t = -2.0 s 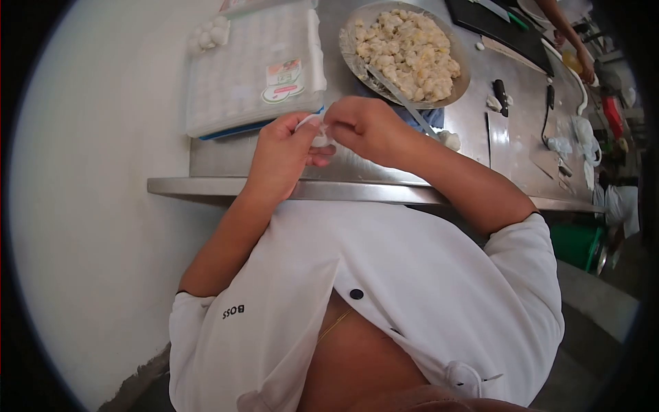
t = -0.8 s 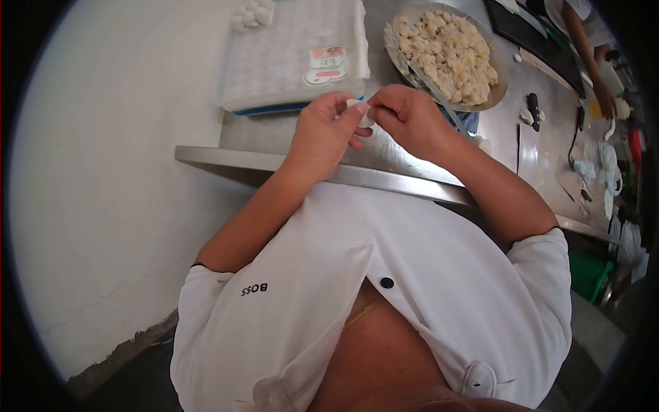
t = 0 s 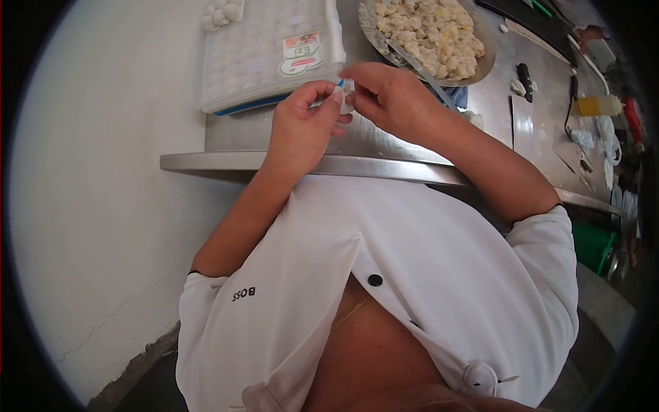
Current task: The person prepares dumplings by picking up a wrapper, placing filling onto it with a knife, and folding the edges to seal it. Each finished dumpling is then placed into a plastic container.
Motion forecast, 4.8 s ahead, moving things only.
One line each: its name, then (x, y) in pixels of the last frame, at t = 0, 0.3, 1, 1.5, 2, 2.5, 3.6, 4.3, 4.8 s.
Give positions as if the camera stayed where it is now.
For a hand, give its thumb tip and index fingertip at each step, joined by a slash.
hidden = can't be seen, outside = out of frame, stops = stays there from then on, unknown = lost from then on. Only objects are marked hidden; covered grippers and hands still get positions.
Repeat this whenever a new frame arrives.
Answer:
white dumpling: (345, 97) (341, 90) (335, 99) (343, 79) (343, 91) (303, 78) hidden outside outside
metal table knife: (424, 74) (424, 74) (424, 74) (424, 74) (424, 74) (424, 74) (424, 74) (424, 74) (417, 60)
left hand: (341, 91)/(342, 91) (318, 78)/(343, 79) (321, 83)/(345, 87) (334, 80)/(328, 55) (310, 79)/(335, 78) (256, 68)/(289, 66) (255, 81)/(254, 74) (322, 81)/(316, 52) (340, 38)/(335, 34)
right hand: (357, 94)/(357, 90) (355, 86)/(352, 83) (347, 89)/(345, 94) (352, 70)/(355, 81) (346, 74)/(342, 82) (293, 94)/(281, 69) outside (433, 52)/(444, 53) (449, 90)/(437, 76)

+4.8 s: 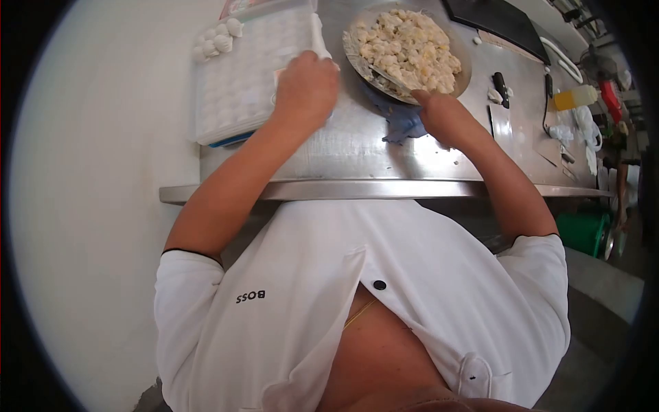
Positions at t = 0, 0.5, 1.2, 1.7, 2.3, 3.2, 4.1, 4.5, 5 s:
white dumpling wrapper: hidden (290, 78) (364, 108) (366, 93) (359, 75) (335, 88) (348, 109) (347, 109) (347, 117)
metal table knife: (402, 85) (413, 82) (426, 92) (416, 101) (417, 90) hidden hidden (426, 102) (426, 102)
left hand: (330, 69)/(325, 65) (267, 49)/(284, 41) (359, 82)/(363, 86) (356, 62)/(360, 70) (340, 48)/(352, 51) (305, 60)/(329, 54) (343, 90)/(354, 93) (348, 95)/(351, 98) (353, 106)/(351, 103)
right hand: (432, 109)/(420, 97) (428, 91)/(422, 85) (452, 103)/(442, 98) (435, 114)/(425, 104) (456, 126)/(448, 110) (362, 108)/(369, 94) (369, 105)/(369, 100) (370, 106)/(370, 108) (370, 115)/(368, 108)

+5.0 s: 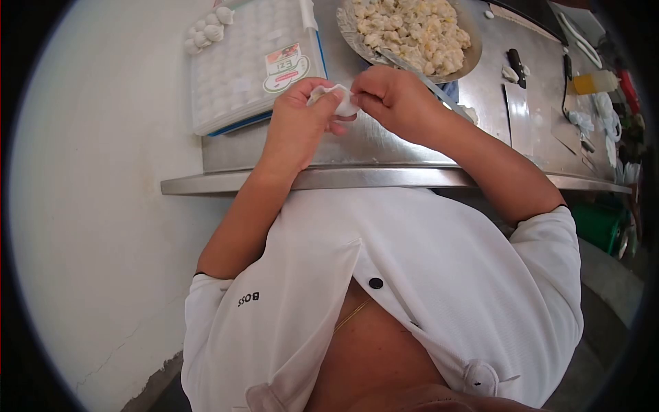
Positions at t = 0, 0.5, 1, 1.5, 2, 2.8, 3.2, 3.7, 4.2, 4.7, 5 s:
white dumpling wrapper: (336, 100) (338, 95) (340, 96) (345, 94) (349, 97) (344, 103) (343, 105) (332, 85) (307, 115) (227, 118) (203, 83)
left hand: (340, 88)/(340, 85) (334, 85)/(338, 82) (337, 86)/(339, 80) (336, 88)/(340, 82) (338, 91)/(342, 86) (324, 83)/(351, 86) (327, 84)/(350, 87) (336, 95)/(323, 64) (283, 102)/(315, 98) (199, 108)/(232, 102) (174, 110)/(198, 103)
right hand: (360, 96)/(358, 89) (361, 94)/(361, 90) (360, 94)/(360, 89) (362, 93)/(362, 87) (360, 93)/(365, 89) (356, 90)/(351, 86) (346, 95)/(350, 101) (349, 75)/(353, 93) (322, 107)/(325, 104) (244, 125)/(224, 103) (200, 82)/(205, 72)

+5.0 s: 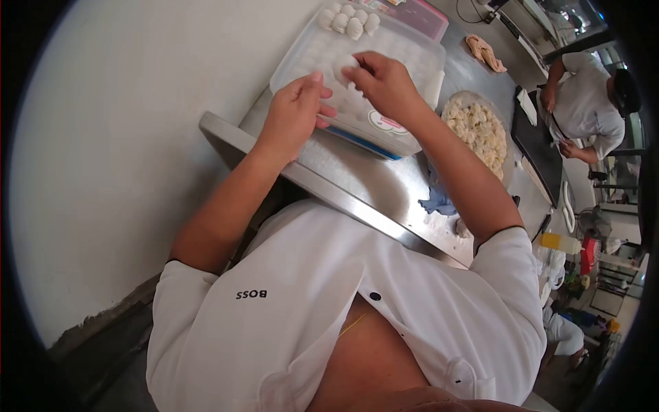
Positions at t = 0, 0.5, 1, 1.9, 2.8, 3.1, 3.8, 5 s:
white dumpling wrapper: (345, 70) (321, 27) stops
white dumpling wrapper: hidden hidden hidden (406, 171) (439, 190) (431, 181) (442, 169) (455, 168)
metal table knife: (484, 204) (484, 204) (484, 204) (484, 204) (479, 181) (476, 186) (469, 201) (477, 175)
left hand: (320, 71)/(329, 83) (337, 93)/(339, 98) (339, 95)/(341, 101) (414, 128)/(425, 146) (456, 172)/(450, 177) (445, 163)/(437, 171) (453, 137)/(448, 142) (464, 128)/(469, 143)
right hand: (348, 69)/(350, 62) (315, 22)/(328, 26) (356, 28)/(361, 28) (412, 197)/(411, 177) (484, 188)/(482, 177) (486, 202)/(479, 191) (473, 230)/(475, 213) (452, 199)/(467, 178)

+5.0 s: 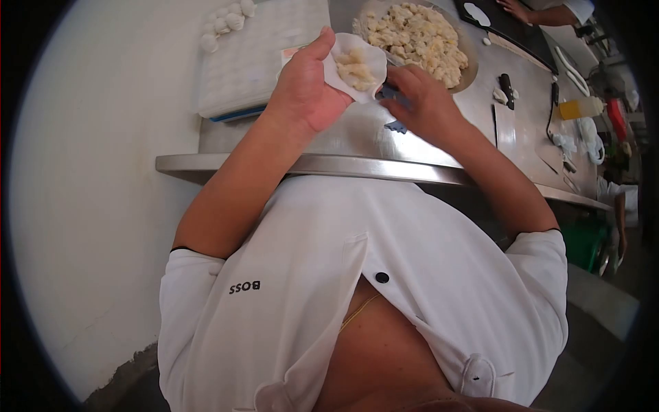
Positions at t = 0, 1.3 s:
left hand: (324, 26)/(358, 36) (354, 69)/(362, 67)
right hand: (386, 100)/(386, 70) (377, 82)/(374, 81)

